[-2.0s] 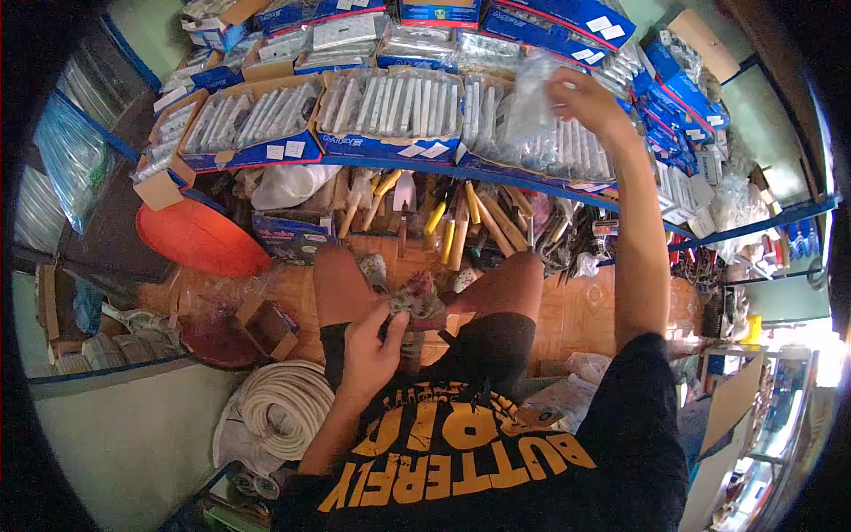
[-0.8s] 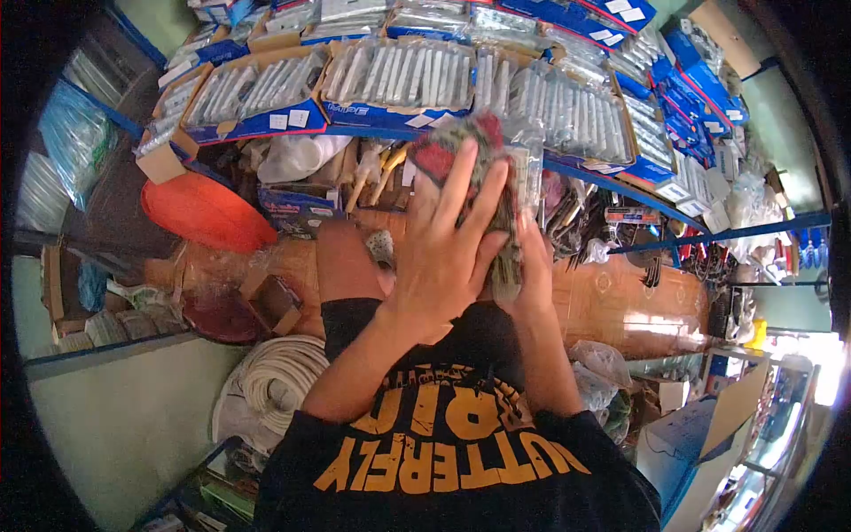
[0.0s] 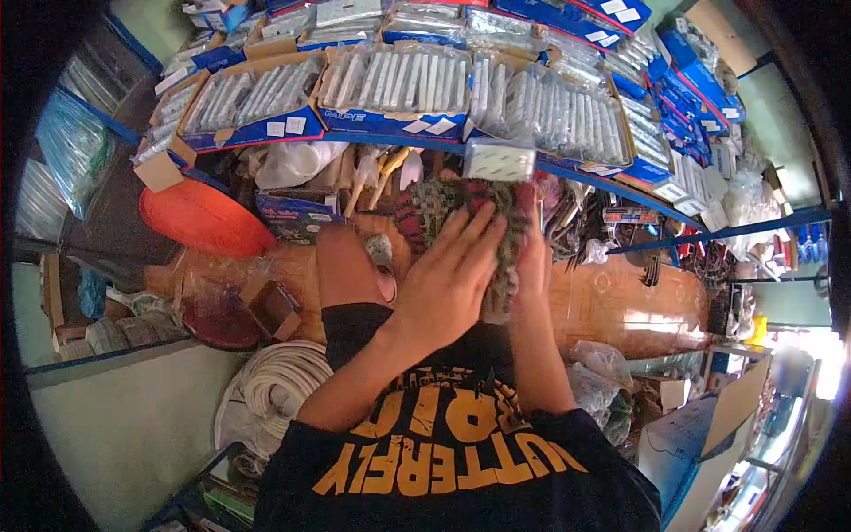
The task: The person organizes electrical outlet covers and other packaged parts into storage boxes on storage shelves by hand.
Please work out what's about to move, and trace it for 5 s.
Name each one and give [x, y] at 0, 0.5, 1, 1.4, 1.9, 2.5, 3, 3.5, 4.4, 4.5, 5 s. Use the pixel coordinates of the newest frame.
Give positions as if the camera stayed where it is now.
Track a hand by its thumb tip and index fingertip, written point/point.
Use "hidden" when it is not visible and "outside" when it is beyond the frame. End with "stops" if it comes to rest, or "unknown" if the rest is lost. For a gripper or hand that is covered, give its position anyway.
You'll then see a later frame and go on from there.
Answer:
red and green patterned cloth: [472, 223] [490, 206] [449, 200] [467, 257] [424, 251] [419, 249] [434, 256] [417, 255] [529, 191] [529, 193] [488, 264]
bagged white outlet cover: [499, 173] [514, 150] [467, 153] [535, 106] [529, 83] [505, 96] [500, 98] hidden hidden hidden hidden
bagged white outlet cover: hidden hidden hidden hidden hidden hidden hidden [529, 107] [554, 223] [564, 220] [514, 222]
left hand: [487, 262]/[491, 218] [518, 266]/[527, 194] [493, 268]/[462, 180] [438, 289]/[458, 257] [400, 297]/[416, 256] [400, 294]/[413, 256] [411, 301]/[425, 262] [401, 301]/[418, 264] [549, 252]/[559, 181] [550, 255]/[552, 181] [505, 285]/[478, 228]
right hand: [538, 197]/[495, 167] [544, 219]/[513, 171] [485, 256]/[453, 214] [564, 90]/[549, 112] [526, 49]/[542, 68] [492, 71]/[505, 87] [487, 74]/[511, 91] [520, 83]/[536, 85] [568, 251]/[517, 215] [577, 259]/[524, 214] [532, 257]/[510, 231]

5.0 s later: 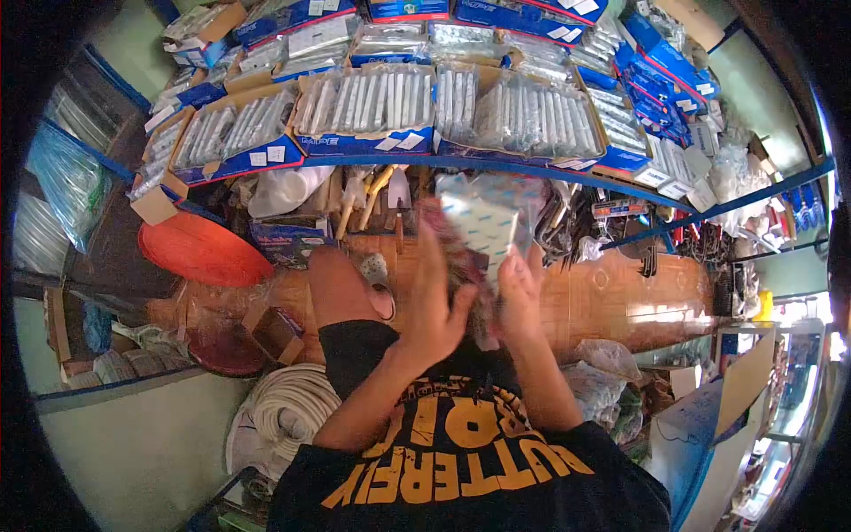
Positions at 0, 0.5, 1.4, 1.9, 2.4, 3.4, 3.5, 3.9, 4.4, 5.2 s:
red and green patterned cloth: [459, 266] [459, 299] [480, 318] [444, 314] [439, 306] [442, 223] [443, 228] [476, 196] [383, 240] [421, 339]
bagged white outlet cover: [484, 223] [462, 241] [546, 134] [486, 106] [471, 109] hidden hidden hidden hidden hidden
bagged white outlet cover: hidden hidden hidden hidden hidden [461, 182] [438, 179] [424, 224] [405, 282] [455, 215]
left hand: [478, 284]/[446, 232] [467, 290]/[459, 253] [462, 321]/[486, 285] [441, 320]/[441, 288] [430, 312]/[434, 278] [456, 280]/[455, 229] [497, 295]/[503, 243] [486, 271]/[455, 179] [384, 302]/[377, 267] [350, 321]/[354, 260]
right hand: [503, 255]/[482, 233] [473, 261]/[458, 258] [568, 136]/[556, 129] [482, 87]/[492, 86] [467, 95]/[488, 87] [504, 198]/[498, 206] [508, 225]/[490, 210] [479, 291]/[465, 250] [433, 329]/[429, 282] [488, 295]/[461, 193]

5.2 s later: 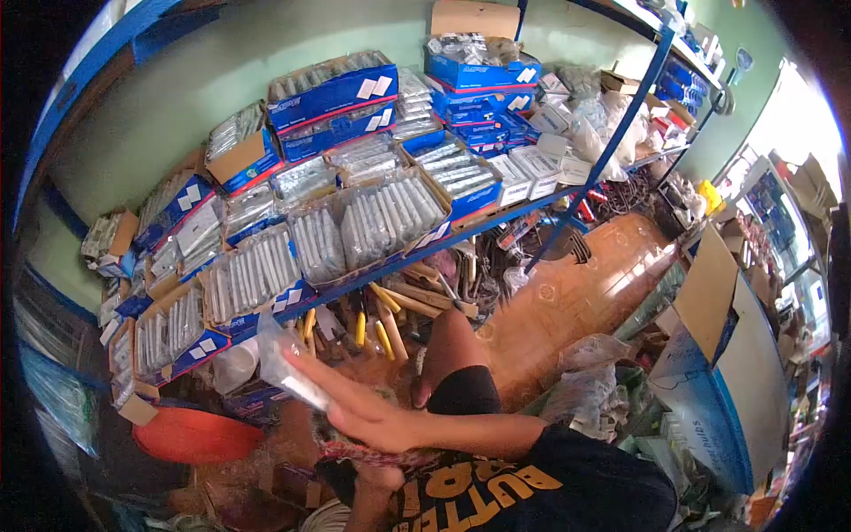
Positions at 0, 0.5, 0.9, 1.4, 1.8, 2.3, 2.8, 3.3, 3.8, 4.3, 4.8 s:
red and green patterned cloth: [356, 446] [362, 439] [268, 372] [295, 422] [300, 421] [274, 407] [306, 430] [297, 414] [306, 421] [314, 422] [307, 428]
bagged white outlet cover: [293, 370] [314, 343] [305, 414] [279, 375] [289, 367] [328, 388] [263, 399] [342, 225] [335, 235] [330, 242] hidden
left hand: [294, 452]/[285, 409] [362, 445]/[329, 407] [306, 430]/[282, 389] [292, 402]/[275, 393] [271, 398]/[262, 387] [274, 402]/[253, 399] [266, 425]/[269, 405] [274, 409]/[278, 403] [295, 416]/[295, 410] [305, 414]/[305, 410] [295, 420]/[295, 411]
right hand: [333, 410]/[297, 351] [325, 389]/[309, 315] [326, 443]/[299, 412] [306, 396]/[292, 355] [312, 393]/[312, 366] [328, 385]/[319, 362] [312, 416]/[318, 404] [354, 219]/[370, 226] [327, 230]/[343, 232] [327, 219]/[349, 202] [354, 195]/[360, 186]

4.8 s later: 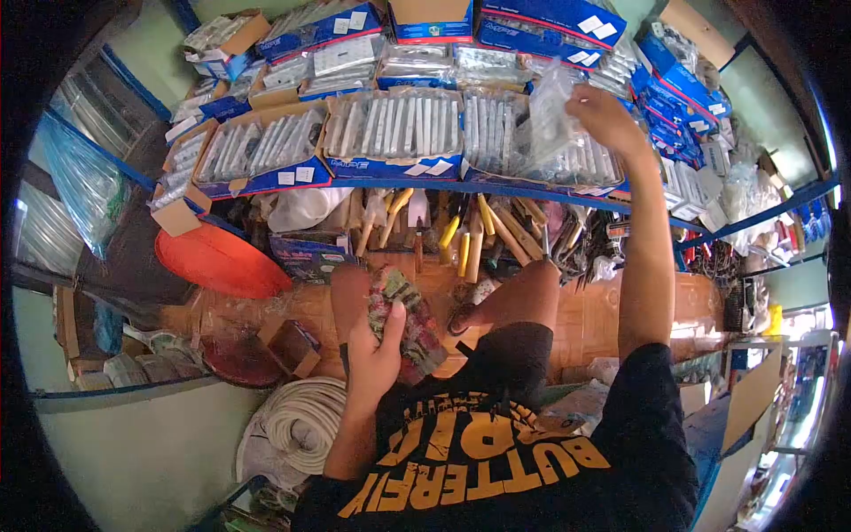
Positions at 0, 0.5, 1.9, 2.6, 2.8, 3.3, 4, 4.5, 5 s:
red and green patterned cloth: [404, 319] [475, 302] [494, 281] [410, 269] [428, 253] [407, 268] [426, 273] [423, 286] [423, 284]
bagged white outlet cover: [552, 117] [497, 282] [494, 222] [447, 271] [465, 248] [552, 143] [516, 146] [514, 139] hidden
left hand: [398, 305]/[396, 292] [481, 299]/[483, 274] [509, 317]/[496, 255] [428, 287]/[428, 271] [448, 274]/[435, 263] [430, 280]/[417, 277] [441, 295]/[432, 288] [437, 307]/[427, 302] [438, 307]/[427, 304]
right hand: [567, 111]/[570, 106] [514, 290]/[517, 280] [565, 230]/[486, 204] [449, 264]/[456, 220] [455, 267]/[461, 237] [554, 117]/[570, 131] [502, 125]/[520, 139] [523, 130]/[531, 130] [547, 119]/[557, 119]

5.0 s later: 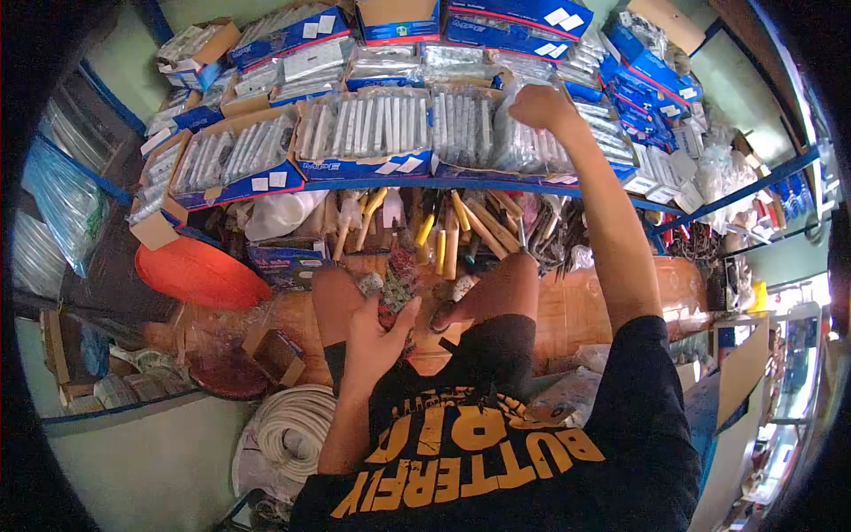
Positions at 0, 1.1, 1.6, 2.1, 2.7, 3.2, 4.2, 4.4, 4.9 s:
red and green patterned cloth: [399, 279] [373, 270] [479, 247] [463, 192] [405, 252] [491, 266] [427, 245] [416, 252] [415, 259]
bagged white outlet cover: [512, 126] [544, 120] [474, 198] [469, 237] [440, 248] [449, 216] [513, 109] [512, 117] [494, 127]
left hand: [415, 301]/[405, 299] [378, 277]/[351, 250] [469, 272]/[449, 221] [440, 218]/[416, 156] [405, 272]/[412, 243] [490, 300]/[466, 240] [428, 279]/[415, 261] [418, 281]/[408, 265] [418, 283]/[408, 275]
right hand: [516, 111]/[525, 111] [575, 96]/[568, 102] [499, 238]/[476, 229] [467, 265]/[459, 275] [452, 248]/[451, 215] [509, 225]/[450, 201] [512, 94]/[531, 93] [507, 96]/[522, 88] [484, 95]/[495, 96]

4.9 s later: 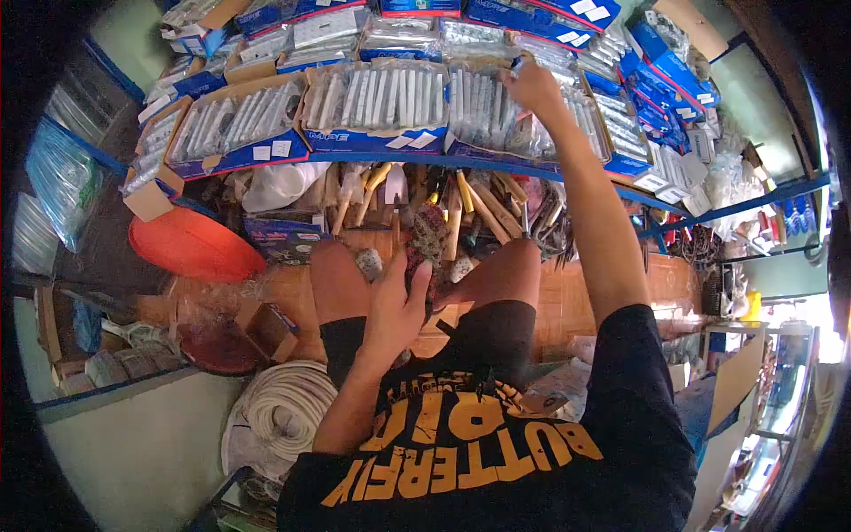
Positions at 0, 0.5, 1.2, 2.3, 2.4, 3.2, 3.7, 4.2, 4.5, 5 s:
red and green patterned cloth: [425, 239] [425, 237] [435, 242] [410, 250] [407, 250] [407, 255] [517, 203] [506, 194] [548, 230] [527, 202]
bagged white outlet cover: hidden hidden hidden [539, 119] [535, 120] [572, 131] [489, 186] [496, 261] [469, 212] [484, 236]
left hand: [428, 265]/[417, 255] [427, 267]/[417, 252] [435, 266]/[427, 257] [413, 269]/[404, 259] [409, 269]/[401, 259] [390, 242]/[393, 222] [513, 236]/[510, 192] [467, 240]/[467, 215] [504, 273]/[505, 240] [487, 249]/[489, 218]
right hand: [505, 76]/[515, 77] [481, 87]/[505, 90] [479, 90]/[495, 87] [523, 91]/[537, 84] [531, 95]/[540, 90] [604, 119]/[600, 123] [553, 209]/[504, 183] [540, 239]/[493, 220] [542, 247]/[493, 220] [533, 229]/[488, 212]

